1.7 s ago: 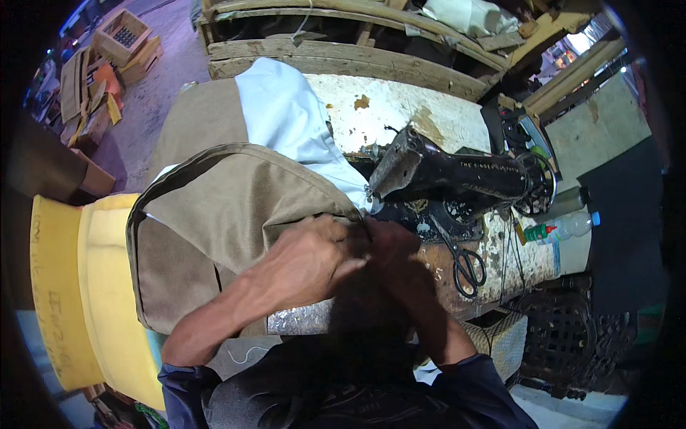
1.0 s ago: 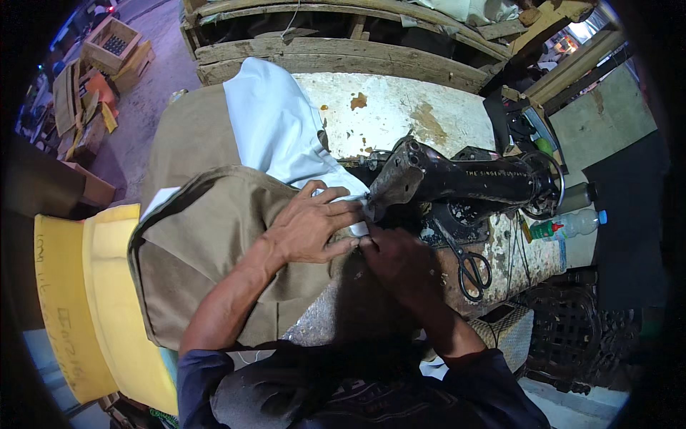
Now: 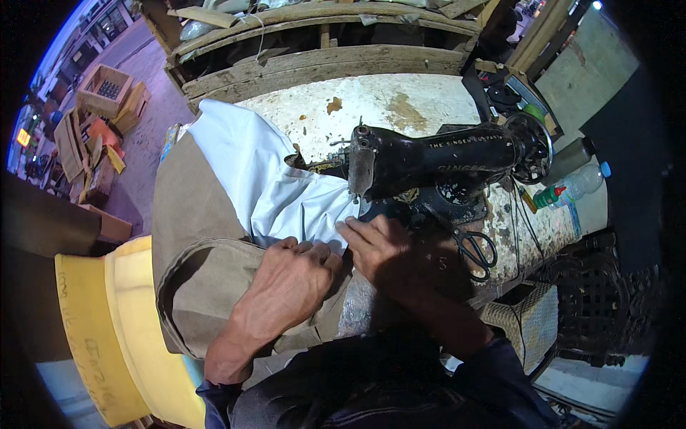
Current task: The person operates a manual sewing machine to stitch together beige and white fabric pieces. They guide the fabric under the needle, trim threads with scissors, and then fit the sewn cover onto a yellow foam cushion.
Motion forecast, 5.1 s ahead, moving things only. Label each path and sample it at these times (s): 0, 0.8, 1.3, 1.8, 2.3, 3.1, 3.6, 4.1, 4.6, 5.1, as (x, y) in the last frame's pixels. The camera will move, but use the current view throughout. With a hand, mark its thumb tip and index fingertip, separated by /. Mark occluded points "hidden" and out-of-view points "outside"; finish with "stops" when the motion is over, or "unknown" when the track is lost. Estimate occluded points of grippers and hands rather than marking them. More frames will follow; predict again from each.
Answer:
beige and white fabric cover: (244, 225) (247, 236) (251, 242) (259, 250) (259, 262) (277, 268) (274, 262) (271, 262) (265, 262) (260, 255)
left hand: (322, 272)/(324, 263) (340, 243)/(342, 219) (342, 233)/(339, 209) (252, 284)/(239, 274) (343, 359)/(333, 332) (385, 370)/(371, 347) (362, 260)/(357, 229) (368, 259)/(363, 229) (374, 270)/(363, 227) (371, 262)/(360, 219)
right hand: (354, 247)/(341, 225) (362, 250)/(357, 233) (364, 238)/(355, 225) (351, 261)/(355, 237) (330, 356)/(326, 341) (376, 281)/(357, 264) (386, 310)/(374, 285) (395, 311)/(377, 292) (378, 168)/(374, 153) (346, 159)/(337, 148)

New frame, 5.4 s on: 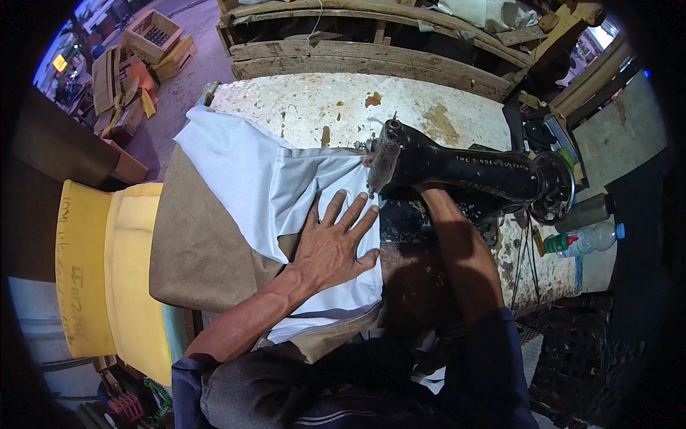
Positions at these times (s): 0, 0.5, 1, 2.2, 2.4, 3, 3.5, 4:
beige and white fabric cover: (268, 223) (266, 216) (261, 215) (281, 232) (288, 231) (282, 233) (279, 228) (269, 224)
left hand: (372, 253)/(371, 209) (372, 241)/(373, 207) (373, 233)/(376, 206) (322, 179)/(318, 179) (289, 161)/(282, 149) (361, 274)/(361, 239) (365, 286)/(363, 243) (367, 288)/(369, 243)
right hand: (380, 148)/(367, 143) (380, 147)/(368, 143) (379, 150)/(376, 138) (369, 303)/(366, 284) (358, 327)/(342, 325) (355, 339)/(342, 342) (362, 345)/(369, 343) (362, 155)/(373, 145)

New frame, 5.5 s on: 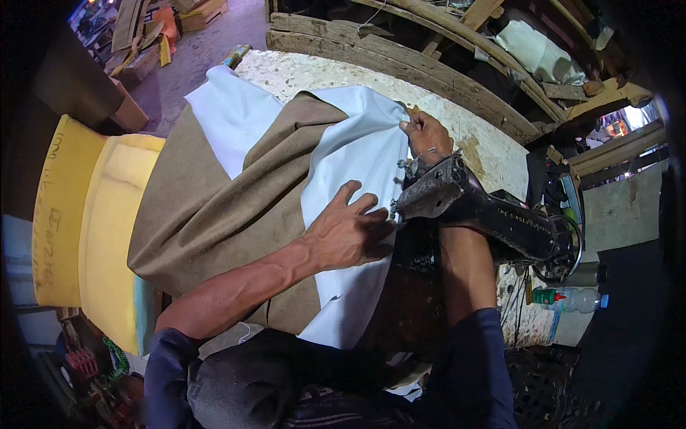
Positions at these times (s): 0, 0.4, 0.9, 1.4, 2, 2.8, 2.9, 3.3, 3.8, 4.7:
beige and white fabric cover: (277, 202) (272, 197) (297, 207) (298, 225) (299, 230) (292, 219) (290, 219) (280, 207) (283, 202) (278, 192)
left hand: (382, 252)/(388, 229) (337, 211)/(319, 193) (306, 184)/(298, 191) (280, 146)/(273, 154) (369, 286)/(378, 256) (356, 306)/(367, 257) (357, 306)/(368, 257) (363, 309)/(371, 260) (367, 291)/(378, 242) (381, 255)/(389, 234)
right hand: (401, 126)/(410, 123) (417, 226)/(418, 227) (314, 332)/(325, 322) (341, 368)/(328, 357) (332, 365)/(326, 359) (384, 318)/(387, 318) (411, 227)/(414, 227) (397, 160)/(402, 150) (389, 139)/(398, 136) (402, 110)/(412, 111)

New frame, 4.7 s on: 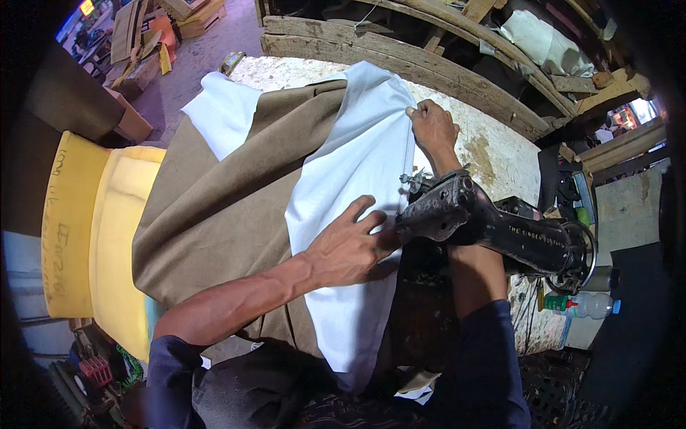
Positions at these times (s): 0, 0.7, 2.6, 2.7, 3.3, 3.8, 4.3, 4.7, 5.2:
beige and white fabric cover: (281, 204) (291, 206) (300, 238) (299, 238) (293, 228) (279, 219) (279, 211) (277, 207) (281, 205)
left hand: (387, 267)/(396, 245) (307, 213)/(292, 208) (364, 319)/(375, 276) (364, 319)/(374, 275) (375, 327)/(377, 272) (378, 328)/(385, 276) (377, 308)/(387, 256) (377, 291)/(387, 246) (386, 275)/(395, 242)
right hand: (407, 111)/(418, 111) (369, 334)/(373, 330) (345, 379)/(337, 376) (345, 378)/(337, 376) (390, 365)/(389, 350) (397, 147)/(394, 140) (393, 141)/(407, 133) (401, 124)/(412, 117) (405, 110)/(417, 111)

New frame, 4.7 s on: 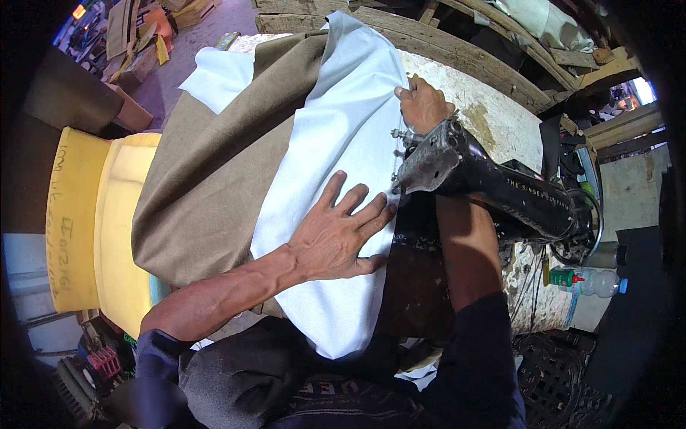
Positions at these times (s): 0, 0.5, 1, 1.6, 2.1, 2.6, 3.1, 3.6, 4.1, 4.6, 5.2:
beige and white fabric cover: (273, 177) (278, 175) (269, 171) (255, 179) (267, 172) (279, 177) (278, 177) (275, 175) (283, 174) (286, 168) (285, 166)
left hand: (376, 259)/(385, 213) (385, 242)/(392, 208) (375, 219)/(391, 195) (353, 199)/(353, 168) (376, 258)/(386, 210) (363, 294)/(379, 252) (362, 299)/(378, 256) (363, 299)/(379, 256) (357, 299)/(375, 259) (358, 301)/(377, 262) (361, 285)/(380, 244)
right hand: (398, 94)/(409, 87) (401, 79)/(413, 81) (423, 141)/(430, 131) (448, 160)/(431, 159) (459, 173)/(447, 176) (581, 157)/(579, 169) (600, 199)/(589, 189) (590, 248)/(592, 232) (440, 124)/(440, 110) (396, 130)/(399, 120) (396, 116)/(404, 108)

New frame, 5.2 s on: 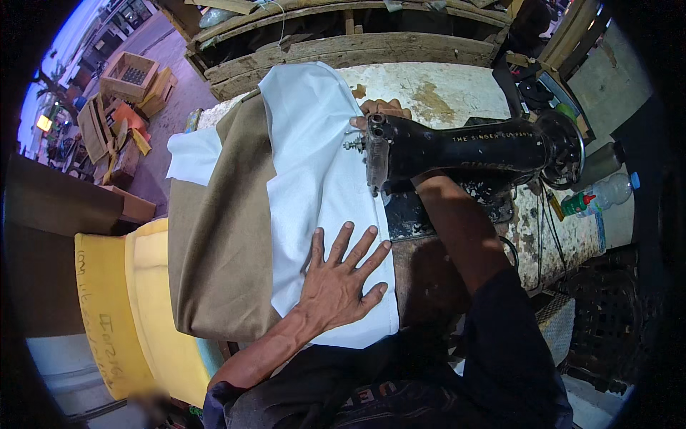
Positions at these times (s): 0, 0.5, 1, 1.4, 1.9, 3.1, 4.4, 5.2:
beige and white fabric cover: (279, 209) (276, 211) (277, 213) (275, 215) (271, 221) (278, 229) (295, 231) (280, 219)
left hand: (381, 288)/(385, 246) (384, 275)/(385, 233) (383, 259)/(384, 216) (386, 245)/(386, 203) (387, 233)/(388, 194) (271, 287)/(255, 247) (390, 307)/(375, 251) (399, 311)/(387, 256)
right hand: (357, 129)/(362, 119) (350, 116)/(363, 106) (353, 104)/(363, 94) (354, 97)/(365, 92) (382, 110)/(387, 103) (370, 326)/(374, 305) (382, 330)/(382, 337) (358, 139)/(358, 130)

